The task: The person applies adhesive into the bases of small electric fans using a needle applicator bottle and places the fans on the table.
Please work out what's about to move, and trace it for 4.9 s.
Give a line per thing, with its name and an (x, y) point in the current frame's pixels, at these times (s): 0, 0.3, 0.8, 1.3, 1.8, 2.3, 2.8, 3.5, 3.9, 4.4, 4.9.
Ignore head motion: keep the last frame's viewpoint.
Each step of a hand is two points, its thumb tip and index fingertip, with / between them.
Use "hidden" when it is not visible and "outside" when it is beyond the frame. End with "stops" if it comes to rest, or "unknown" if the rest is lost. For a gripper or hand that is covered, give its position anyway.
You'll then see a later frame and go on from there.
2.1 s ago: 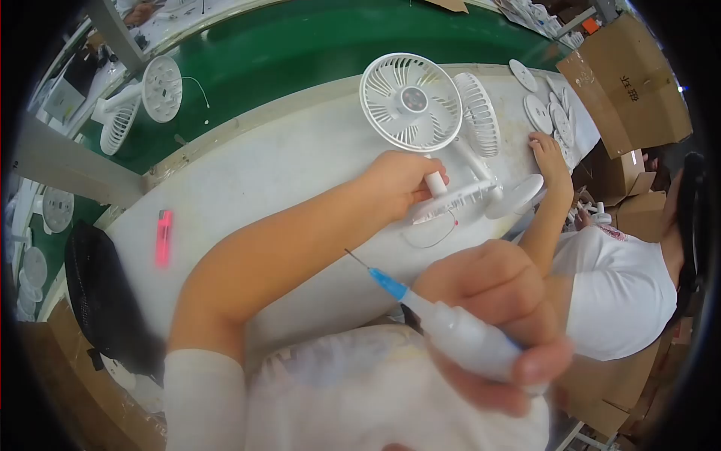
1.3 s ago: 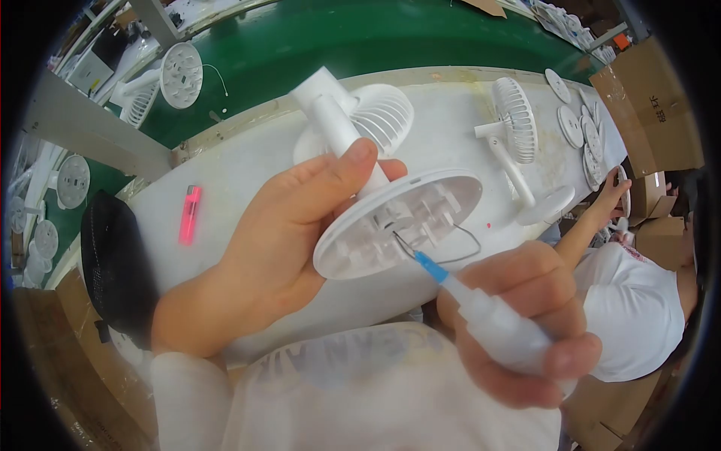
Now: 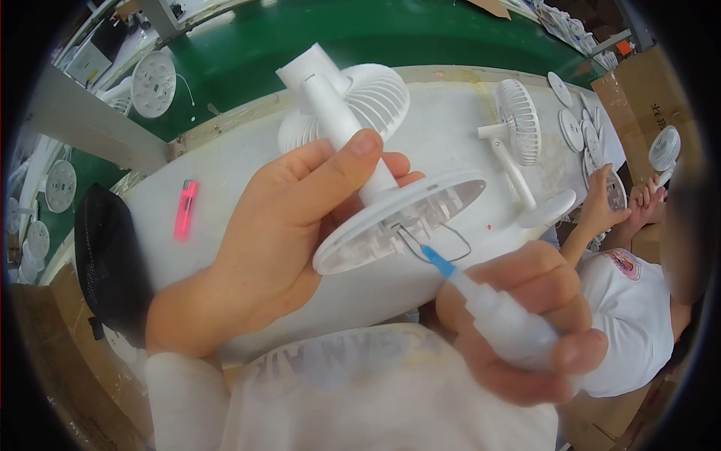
needle-tip glue bottle: (504, 322) (510, 319) (522, 299) (540, 279) (543, 270) (562, 262) (579, 260) (602, 278) (579, 237) (568, 233) (566, 235)
small white desk fan: (366, 163) (373, 144) (404, 127) (429, 111) (428, 108) (208, 40) (255, 27) stops
small white desk fan: (658, 169) (658, 169) (658, 169) (658, 169) (658, 169) (658, 169) (658, 169) (561, 110) (497, 88) (472, 94) (467, 95)
left hand: (359, 123)/(389, 149) (326, 108)/(378, 124) (345, 95)/(389, 114) (356, 80)/(397, 96) (355, 80)/(395, 92) (210, 34)/(220, 32) (469, 163)/(468, 161) (503, 98)/(535, 110) (409, 87)/(446, 94) (409, 85)/(449, 105) (414, 84)/(449, 101)
right hand: (557, 399)/(559, 344) (564, 392)/(560, 343) (562, 367)/(581, 307) (582, 362)/(595, 286) (563, 326)/(592, 288) (577, 345)/(601, 286) (604, 327)/(598, 286) (629, 333)/(636, 294) (623, 303)/(618, 254) (612, 305)/(608, 249) (612, 302)/(609, 251)

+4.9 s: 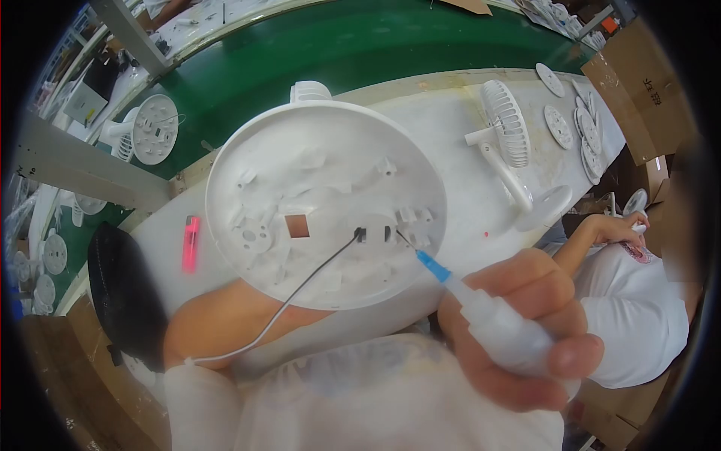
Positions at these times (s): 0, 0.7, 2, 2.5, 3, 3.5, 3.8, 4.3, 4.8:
needle-tip glue bottle: (501, 328) (458, 347) (456, 349) (460, 355) (474, 366) (525, 357) (537, 335) (473, 310) (446, 314)
small white desk fan: (324, 197) (297, 210) (281, 184) (182, 76) (175, 105) stops
small white desk fan: (509, 153) (509, 153) (509, 153) (509, 153) (509, 153) (416, 125) (350, 188) (323, 208) (304, 212)
left hand: (305, 158)/(374, 150) (296, 176)/(363, 157) (271, 156)/(321, 125) (182, 82)/(194, 78) (514, 182)/(513, 189) (401, 90)/(432, 109) (306, 154)/(350, 151) (318, 184)/(352, 184) (299, 188)/(337, 186)
right hand: (548, 410)/(556, 355) (468, 444)/(503, 395) (479, 437)/(508, 388) (474, 431)/(486, 382) (482, 434)/(507, 401) (569, 410)/(573, 377) (579, 389)/(578, 348) (525, 378)/(527, 320) (516, 376)/(503, 319)

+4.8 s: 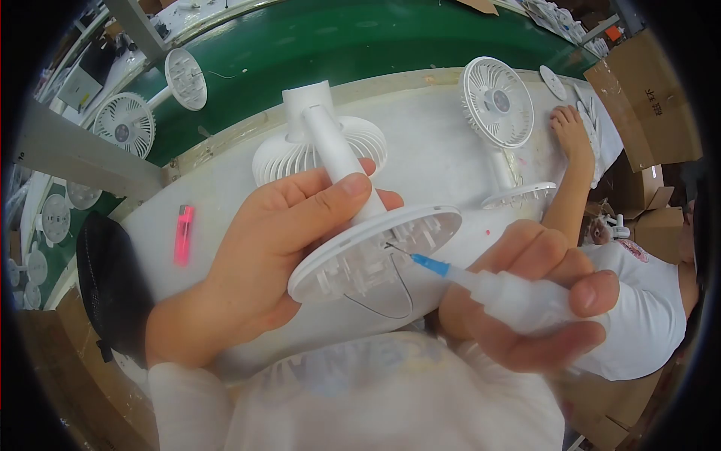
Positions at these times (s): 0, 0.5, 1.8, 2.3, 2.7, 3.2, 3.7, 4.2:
needle-tip glue bottle: (518, 300) (517, 294) (521, 287) (521, 288) (546, 305) (553, 320) (579, 299) (604, 282)
small white desk fan: (349, 195) hidden (345, 186) (340, 186) (350, 162) (229, 27) stops
small white desk fan: (502, 133) (502, 133) (502, 133) (502, 133) (502, 133) (502, 133) (504, 133) (467, 117)
right hand: (589, 350)/(574, 297) (595, 344)/(575, 296) (604, 341)/(581, 293) (600, 332)/(580, 291) (602, 349)/(600, 288) (603, 371)/(606, 324) (621, 351)/(620, 300) (644, 319)/(645, 274)

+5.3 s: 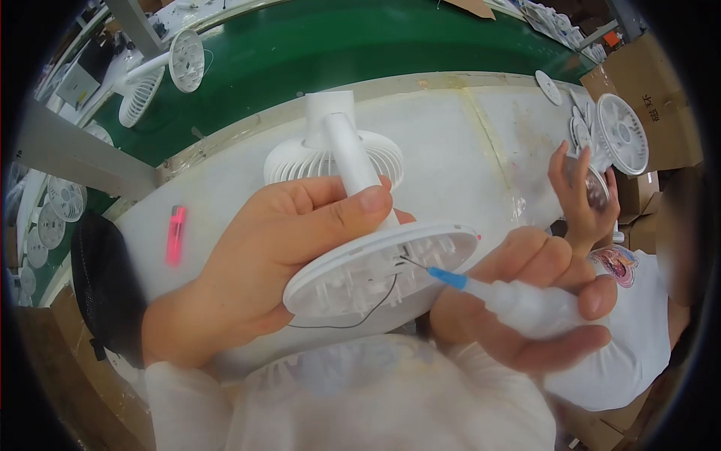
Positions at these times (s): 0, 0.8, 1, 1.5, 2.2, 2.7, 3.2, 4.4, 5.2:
needle-tip glue bottle: (530, 307) (519, 303) (519, 314) (500, 313) (493, 312) (508, 320) (494, 330) (566, 300) (563, 256)
small white desk fan: (358, 209) (339, 211) (331, 214) (321, 232) (299, 232) (309, 158) (222, 35) (248, 30) (248, 30)
small white desk fan: (614, 152) (614, 152) (614, 152) (614, 152) (614, 152) (614, 152) (614, 152) (504, 150) (467, 179)
left hand: (373, 188)/(396, 194) (365, 198)/(382, 199) (356, 180)/(382, 204) (325, 198)/(364, 182) (318, 171)/(366, 178) (298, 107)/(344, 95) (207, 39)/(198, 41) (443, 120)/(453, 144) (422, 169)/(435, 174)
right hand: (588, 341)/(585, 289) (592, 337)/(580, 295) (588, 353)/(584, 309) (567, 360)/(563, 306) (574, 359)/(553, 317) (568, 368)/(560, 322) (549, 384)/(547, 339) (613, 337)/(607, 293) (624, 273)/(610, 237)

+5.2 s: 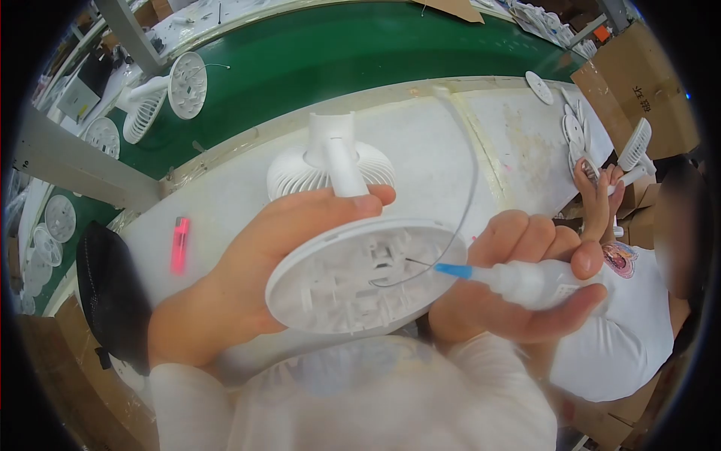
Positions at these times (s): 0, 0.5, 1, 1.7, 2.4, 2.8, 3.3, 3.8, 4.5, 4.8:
needle-tip glue bottle: (530, 282) (519, 284) (520, 278) (516, 282) (514, 291) (499, 319) (470, 311) (465, 313) (443, 328) (436, 348)
small white desk fan: (351, 225) (348, 230) (345, 233) (333, 231) (315, 234) (281, 234) (254, 234) (257, 236) (236, 112) (176, 93)
left hand: (355, 199)/(387, 197) (372, 211)/(390, 212) (372, 215)/(390, 215) (365, 221)/(380, 215) (353, 214)/(371, 217) (312, 227)/(336, 182) (289, 166)/(336, 189) (284, 180)/(322, 192) (252, 80)/(264, 78) (190, 77)/(195, 78)
right hand: (606, 300)/(587, 261) (599, 303)/(578, 262) (607, 278)/(575, 248) (602, 283)/(567, 254) (608, 297)/(581, 265) (567, 360)/(538, 321) (537, 360)/(529, 309) (536, 373)/(526, 314) (490, 391)/(503, 333) (477, 416)/(499, 358)

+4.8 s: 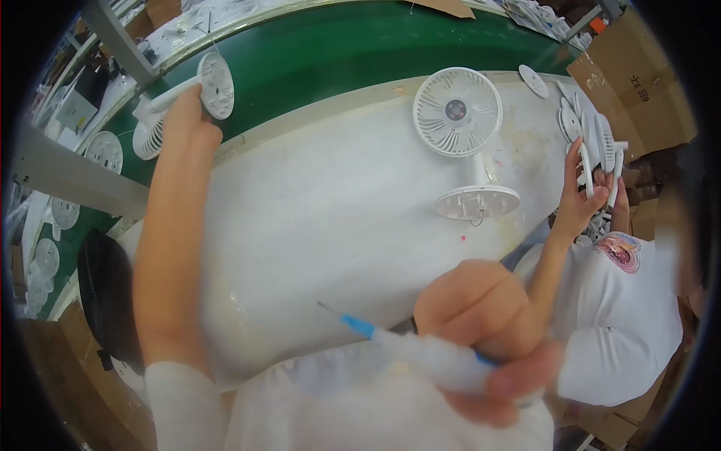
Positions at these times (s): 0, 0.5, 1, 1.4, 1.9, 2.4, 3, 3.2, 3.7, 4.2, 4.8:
needle-tip glue bottle: (439, 361) (445, 354) (497, 346) (502, 319) (510, 298) (515, 264) (509, 263) (511, 263) (530, 300) (512, 290) (490, 278)
small white desk fan: (180, 104) (157, 118) stops
small white desk fan: (465, 141) (469, 140) (401, 127) (323, 199) (340, 200) (350, 184) (343, 190) (346, 190) (236, 54) (281, 190) (294, 208)
left hand: (194, 88)/(199, 88) (473, 165)/(478, 174) (384, 108)/(436, 113) (327, 157)/(421, 199) (363, 190)/(405, 209) (360, 177)/(394, 209) (360, 188)/(386, 215) (363, 187)/(390, 217) (209, 45)/(272, 22) (289, 170)/(329, 153) (306, 202)/(346, 187)
right hand: (481, 430)/(505, 372) (493, 422)/(505, 368) (539, 398)/(540, 350) (566, 371)/(558, 318) (572, 353)/(565, 300) (596, 301)/(578, 243) (597, 287)/(571, 239) (597, 288)/(571, 240) (595, 337)/(585, 288) (579, 348)/(578, 286) (563, 323)/(546, 258)

